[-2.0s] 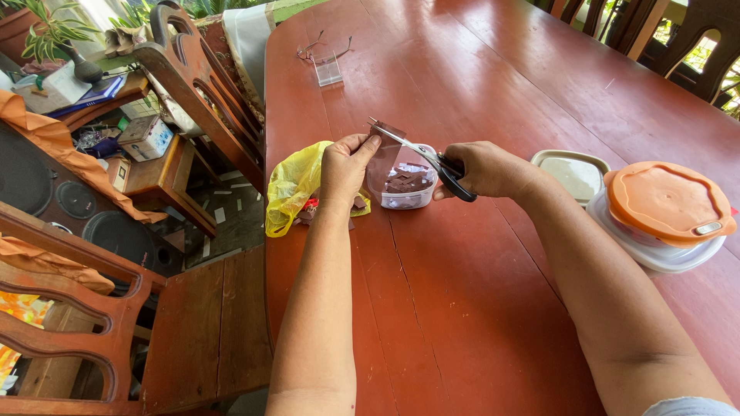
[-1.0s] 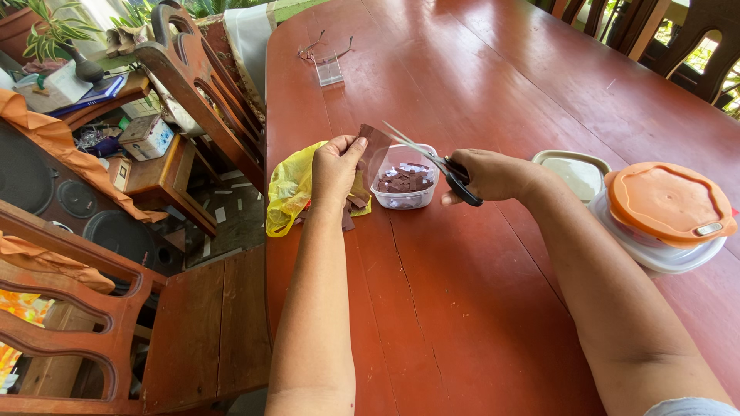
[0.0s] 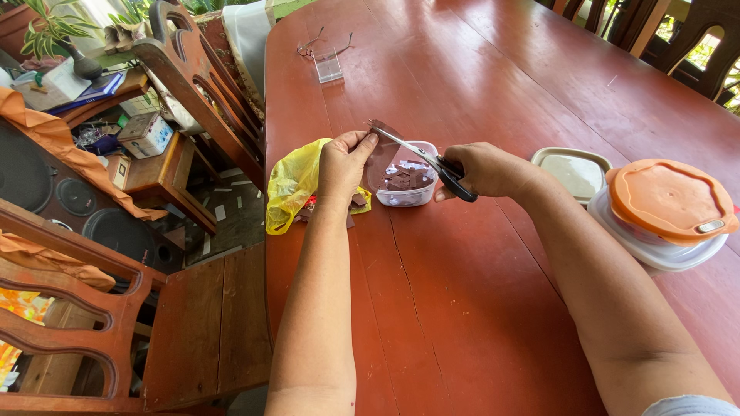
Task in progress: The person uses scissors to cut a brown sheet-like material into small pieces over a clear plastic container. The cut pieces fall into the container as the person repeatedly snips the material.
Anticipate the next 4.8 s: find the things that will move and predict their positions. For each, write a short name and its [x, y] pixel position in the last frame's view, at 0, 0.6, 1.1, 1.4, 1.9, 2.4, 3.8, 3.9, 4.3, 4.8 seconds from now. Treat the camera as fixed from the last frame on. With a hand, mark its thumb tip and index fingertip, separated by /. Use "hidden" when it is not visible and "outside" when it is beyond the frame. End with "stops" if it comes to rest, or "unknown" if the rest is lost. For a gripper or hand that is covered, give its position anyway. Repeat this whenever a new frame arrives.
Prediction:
black-handled scissors: [435, 163] [438, 164] [444, 166] [447, 173] [441, 172] stops
right hand: [435, 199]/[453, 181] [438, 199]/[464, 181] [443, 198]/[466, 186] [448, 204]/[462, 199] [438, 205]/[450, 185] stops

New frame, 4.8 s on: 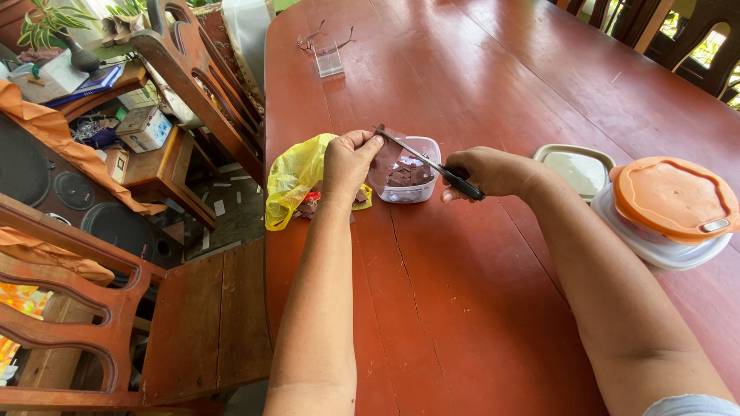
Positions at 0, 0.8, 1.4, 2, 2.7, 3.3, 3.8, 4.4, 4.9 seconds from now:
black-handled scissors: [442, 171] [445, 162] [447, 153] [452, 154] [441, 163] stops
brown sheet: [384, 158] [377, 158] [373, 153] [365, 142] [388, 150] [387, 152] stops
left hand: [381, 138]/[384, 143] [368, 140]/[376, 138] [361, 136]/[368, 133] [360, 131]/[346, 114] [384, 140]/[367, 115] [383, 140]/[365, 115] [379, 137]/[363, 118] [380, 136]/[381, 135] [380, 136]/[382, 137]
right hand: [441, 202]/[455, 186] [444, 192]/[463, 180] [446, 193]/[464, 173] [453, 195]/[466, 169] [442, 199]/[458, 178] [441, 198]/[456, 178] [446, 196]/[465, 177] [446, 195]/[469, 177] [442, 199]/[455, 180]

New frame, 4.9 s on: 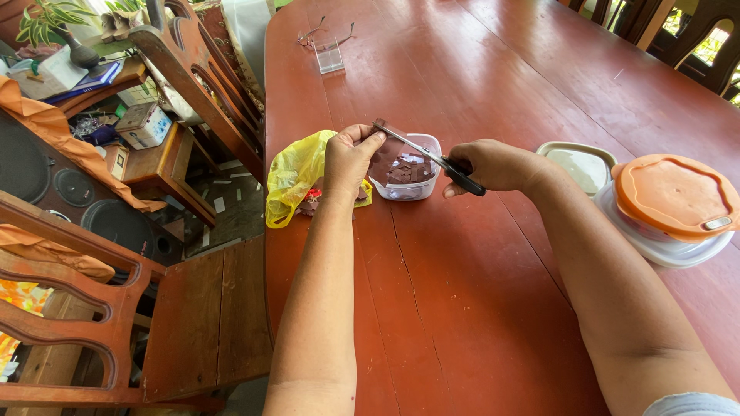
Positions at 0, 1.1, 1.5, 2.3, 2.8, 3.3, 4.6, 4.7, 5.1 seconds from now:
left hand: [382, 133]/[384, 134] [395, 140]/[397, 140] [396, 140]/[400, 140] [385, 152]/[385, 155] [384, 153]/[385, 143] [376, 140]/[378, 139] stops

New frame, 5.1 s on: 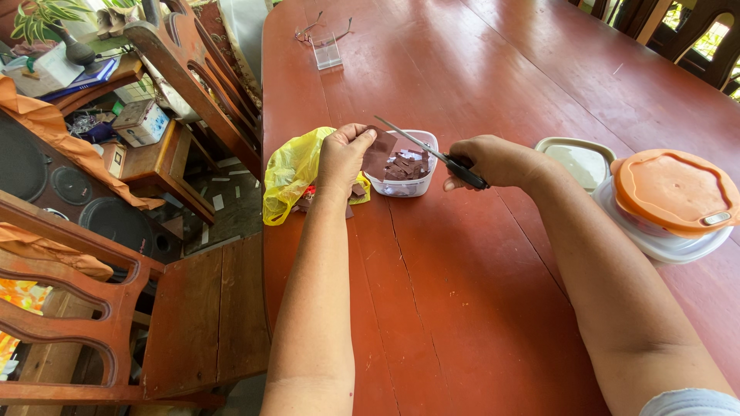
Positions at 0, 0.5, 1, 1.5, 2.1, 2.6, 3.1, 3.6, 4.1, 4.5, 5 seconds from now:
brown sheet: [379, 151] [374, 149] [375, 137] [389, 142] [388, 145] [385, 143] [388, 149] [392, 153] [397, 157] stops
left hand: [372, 132]/[378, 134] [364, 142]/[372, 137] [366, 132]/[358, 117] [380, 135]/[364, 114] [382, 133]/[366, 114] [376, 129]/[373, 121] [381, 129]/[384, 130] [385, 134]/[387, 135] [393, 139]/[394, 140] stops

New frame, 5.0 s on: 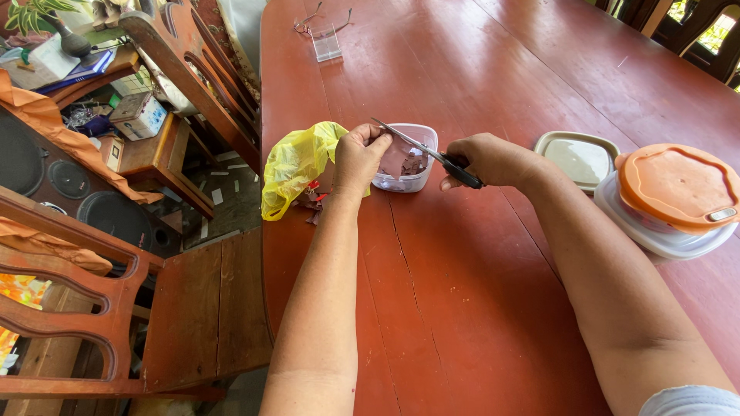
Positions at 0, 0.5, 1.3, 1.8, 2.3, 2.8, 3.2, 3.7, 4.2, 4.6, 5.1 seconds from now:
black-handled scissors: [439, 158] [443, 164] [451, 126] [468, 114] [451, 108] [454, 128] [440, 149] [429, 148] stops
brown sheet: [392, 156] [381, 151] [394, 141] [395, 133] [394, 135] [383, 97] [383, 105] stops
small clear plastic container: [405, 161] [405, 161] [415, 142] [408, 147] stops
left hand: [388, 135]/[389, 136] [370, 131]/[371, 133] [386, 133]/[386, 131] [388, 128]/[387, 120] [386, 126]/[387, 119] [372, 90]/[372, 80] [374, 100]/[364, 87] [379, 97]/[368, 86] [380, 94]/[379, 102] stops
right hand: [441, 190]/[461, 174] [448, 194]/[454, 182] [441, 155]/[453, 145] [452, 142]/[462, 136] [443, 143]/[467, 128] [452, 176]/[479, 155] [437, 178]/[445, 170] [430, 175]/[430, 172] stops

